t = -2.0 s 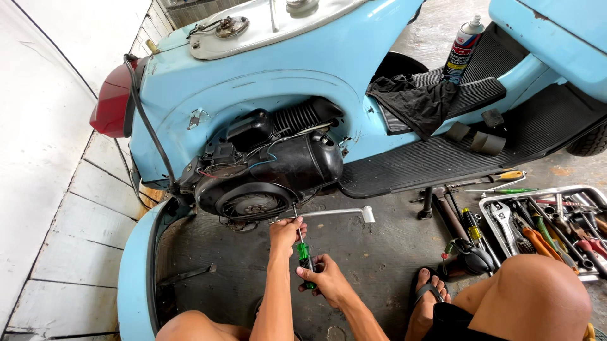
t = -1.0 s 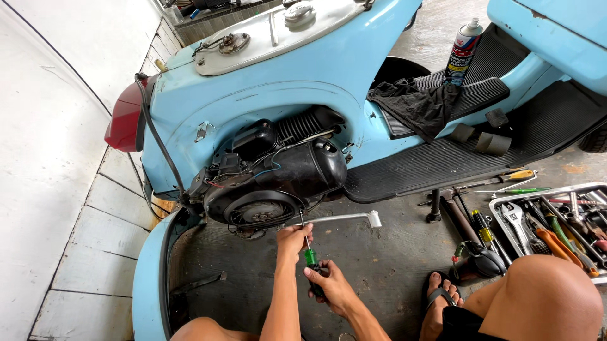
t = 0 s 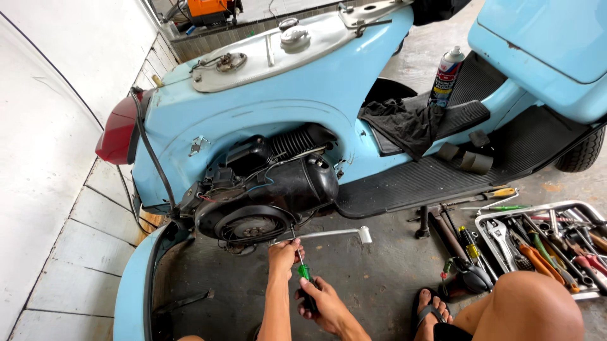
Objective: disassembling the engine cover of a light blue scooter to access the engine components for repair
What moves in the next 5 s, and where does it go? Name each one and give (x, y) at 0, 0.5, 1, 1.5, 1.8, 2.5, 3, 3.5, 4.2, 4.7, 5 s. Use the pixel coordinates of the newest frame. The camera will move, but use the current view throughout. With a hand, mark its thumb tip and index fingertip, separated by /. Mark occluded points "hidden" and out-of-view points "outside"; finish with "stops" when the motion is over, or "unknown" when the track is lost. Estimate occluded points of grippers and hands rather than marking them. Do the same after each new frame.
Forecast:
left hand: (299, 238)/(301, 243) (301, 238)/(300, 244) (301, 237)/(301, 243) (298, 236)/(300, 241) (300, 238)/(300, 245) (297, 238)/(303, 241) (297, 239)/(303, 240) (297, 238)/(302, 241) (298, 229)/(296, 230) stops

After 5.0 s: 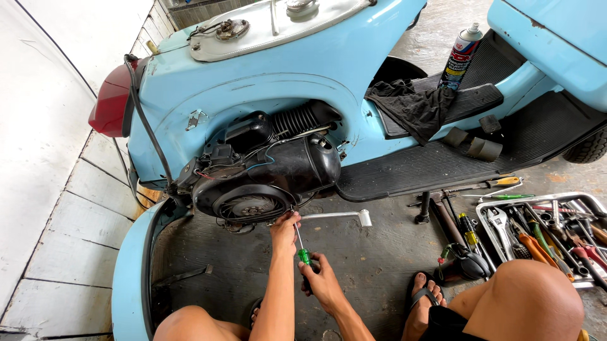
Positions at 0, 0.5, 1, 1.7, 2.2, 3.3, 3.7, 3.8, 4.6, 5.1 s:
green and black screwdriver: (303, 255) (304, 253) (306, 254) (308, 252) (311, 251) (319, 255) (322, 257) (325, 258) (366, 214) (372, 194)
small metal screw: (292, 210) (292, 209) (293, 207) (293, 207) (295, 206) (299, 209) (300, 210) (299, 211) (346, 215) (349, 200)
left hand: (299, 214)/(296, 213) (294, 208)/(294, 212) (295, 206)/(294, 208) (295, 206)/(294, 209) (294, 206)/(294, 205) (297, 209)/(298, 208) (297, 212)/(296, 212) (295, 213)/(295, 213) (345, 218)/(346, 215) (350, 207)/(349, 197)
right hand: (303, 265)/(306, 263) (306, 260)/(306, 257) (309, 261)/(308, 256) (311, 260)/(311, 255) (313, 259)/(313, 256) (322, 262)/(321, 260) (328, 264)/(324, 263) (330, 265)/(327, 266) (351, 213)/(348, 217) (354, 195)/(360, 208)

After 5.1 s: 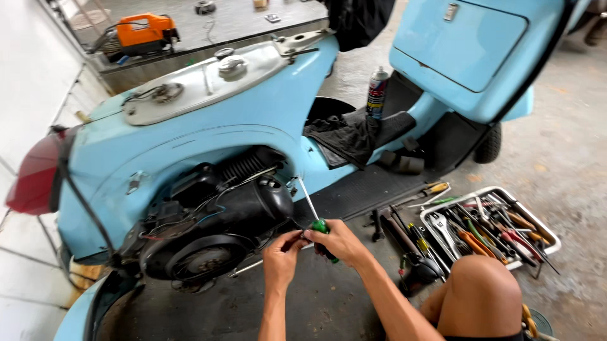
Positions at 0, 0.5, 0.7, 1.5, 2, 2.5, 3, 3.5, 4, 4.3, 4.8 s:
green and black screwdriver: (320, 224) (357, 168) (367, 163) (380, 176) (374, 178) stops
small metal screw: (303, 234) (346, 184) (358, 178) (350, 184) stops
left hand: (306, 240)/(304, 231) (353, 192)/(347, 183) (363, 183)/(357, 176) (360, 190)/(351, 185) (353, 188)/(351, 186) (353, 191)/(345, 186) (263, 220)/(261, 214) (215, 196)/(205, 195) (209, 194)/(205, 194) stops
right hand: (306, 228)/(314, 240) (348, 182)/(353, 187) (358, 176)/(363, 180) (386, 180)/(380, 170) (380, 184)/(375, 172) (377, 181)/(373, 167) (281, 215)/(281, 180) (276, 219)/(276, 185) (280, 218)/(279, 187) stops

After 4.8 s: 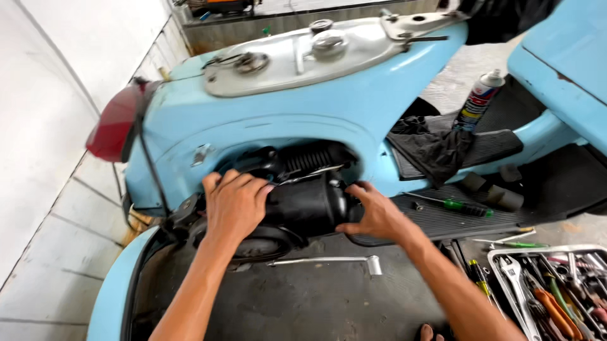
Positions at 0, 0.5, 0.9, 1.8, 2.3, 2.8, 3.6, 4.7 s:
black engine cylinder cover: (313, 204) (298, 214) (301, 212) (316, 207) (317, 205) (323, 206) (321, 203) (326, 207)
dark metal latch lever: (425, 39) (425, 39) (425, 39) (417, 46) hidden hidden hidden (403, 29)
left hand: (268, 186)/(262, 187) (272, 193)/(260, 192) (272, 197)/(259, 196) (443, 47)/(432, 48) (449, 47)/(428, 54) (453, 41)/(426, 43) (433, 50)/(426, 55) (354, 187)/(351, 162)
right hand: (339, 232)/(344, 192) (334, 227)/(343, 190) (336, 227)/(344, 191) (343, 216)/(351, 187) (356, 204)/(358, 184) (350, 214)/(357, 191) (350, 218)/(358, 198) (344, 228)/(345, 185)

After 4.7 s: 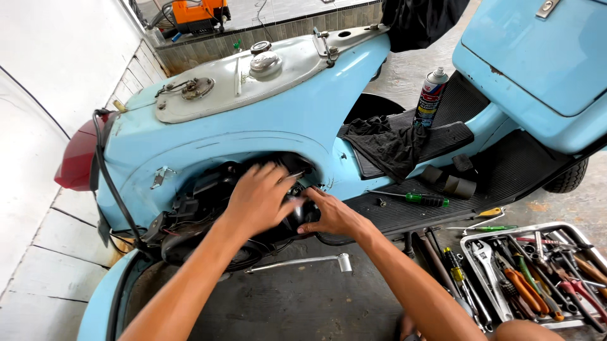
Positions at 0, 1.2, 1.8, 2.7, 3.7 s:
black engine cylinder cover: (289, 214) (307, 203) (342, 263) (324, 289) (248, 308)
left hand: (298, 195)/(293, 173) (299, 232)/(284, 190) (326, 291)/(308, 241) (247, 271)/(249, 256) (197, 323)/(195, 309)
right hand: (296, 234)/(297, 193) (327, 237)/(326, 195) (363, 297)/(361, 245) (328, 311)/(344, 281) (243, 325)/(254, 282)

